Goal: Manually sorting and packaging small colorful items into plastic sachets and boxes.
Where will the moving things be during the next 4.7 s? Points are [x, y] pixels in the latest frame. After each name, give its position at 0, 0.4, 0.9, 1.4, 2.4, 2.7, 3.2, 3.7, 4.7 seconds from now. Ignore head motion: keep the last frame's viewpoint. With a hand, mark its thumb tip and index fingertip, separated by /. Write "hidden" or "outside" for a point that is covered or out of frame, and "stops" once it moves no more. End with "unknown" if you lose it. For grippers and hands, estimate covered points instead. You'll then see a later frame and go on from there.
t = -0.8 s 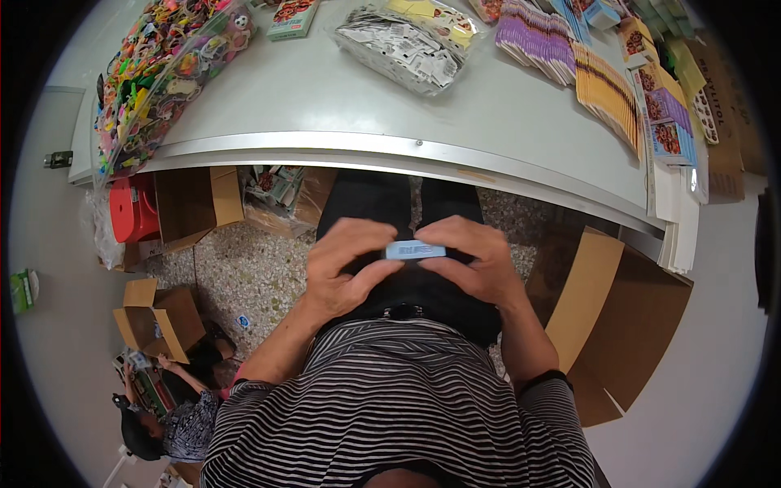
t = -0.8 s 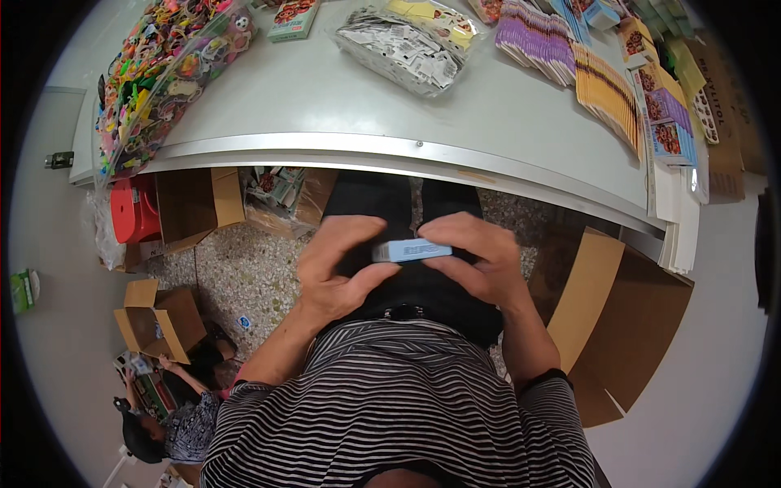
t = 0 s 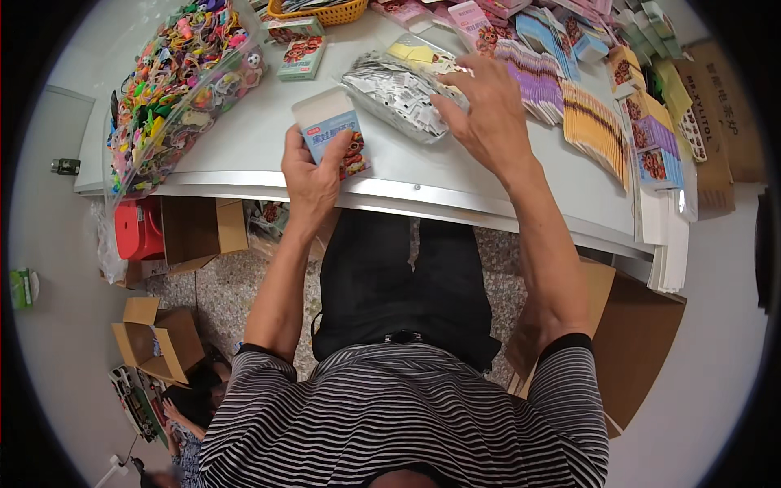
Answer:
small blue printed carton: [333, 137] [331, 135] [340, 139] [340, 144] [337, 138] [337, 138] [341, 141] [326, 136] [306, 107]
small silver sachet: hidden [438, 76] [418, 69] [356, 94] hidden hidden hidden hidden hidden
small yellow sticker: hidden hidden hidden hidden [402, 51] [412, 33] [345, 101] hidden hidden
left hand: [344, 132]/[328, 123] [341, 131]/[327, 119] [352, 156]/[335, 127] [348, 164]/[339, 131] [345, 157]/[333, 126] [345, 158]/[334, 128] [349, 161]/[338, 128] [330, 158]/[323, 130] [309, 119]/[306, 101]
right hand: [441, 98]/[449, 80] [437, 81]/[440, 78] [428, 82]/[424, 76] [378, 110]/[368, 96] [408, 50]/[416, 43] [411, 38]/[418, 47] [356, 102]/[353, 99] [307, 36]/[314, 34] outside

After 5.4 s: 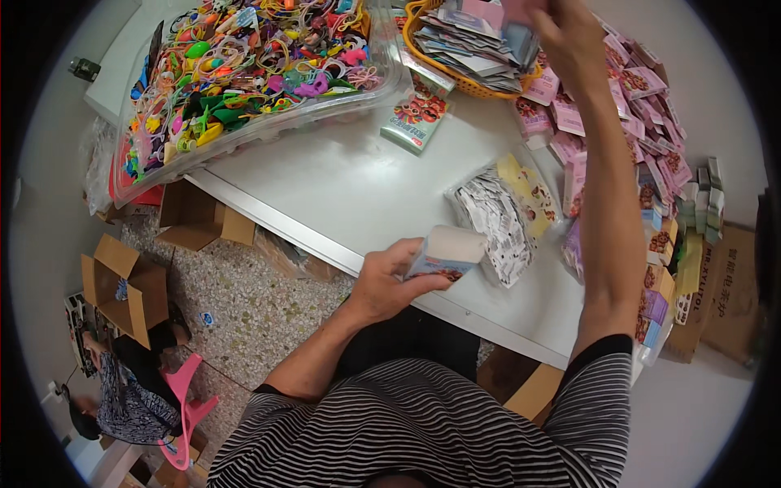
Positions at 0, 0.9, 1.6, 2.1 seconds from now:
small blue printed carton: [444, 259] [479, 314] [370, 196] [349, 179]
pink card packet: [519, 11] [511, 324] [378, 180] [360, 171]
left hand: [443, 285]/[441, 249] [475, 341]/[474, 302] [377, 214]/[371, 188] [350, 204]/[347, 181]
right hand: [534, 7]/outside [536, 320]/[544, 313] [451, 34]/[446, 25] [316, 10]/outside

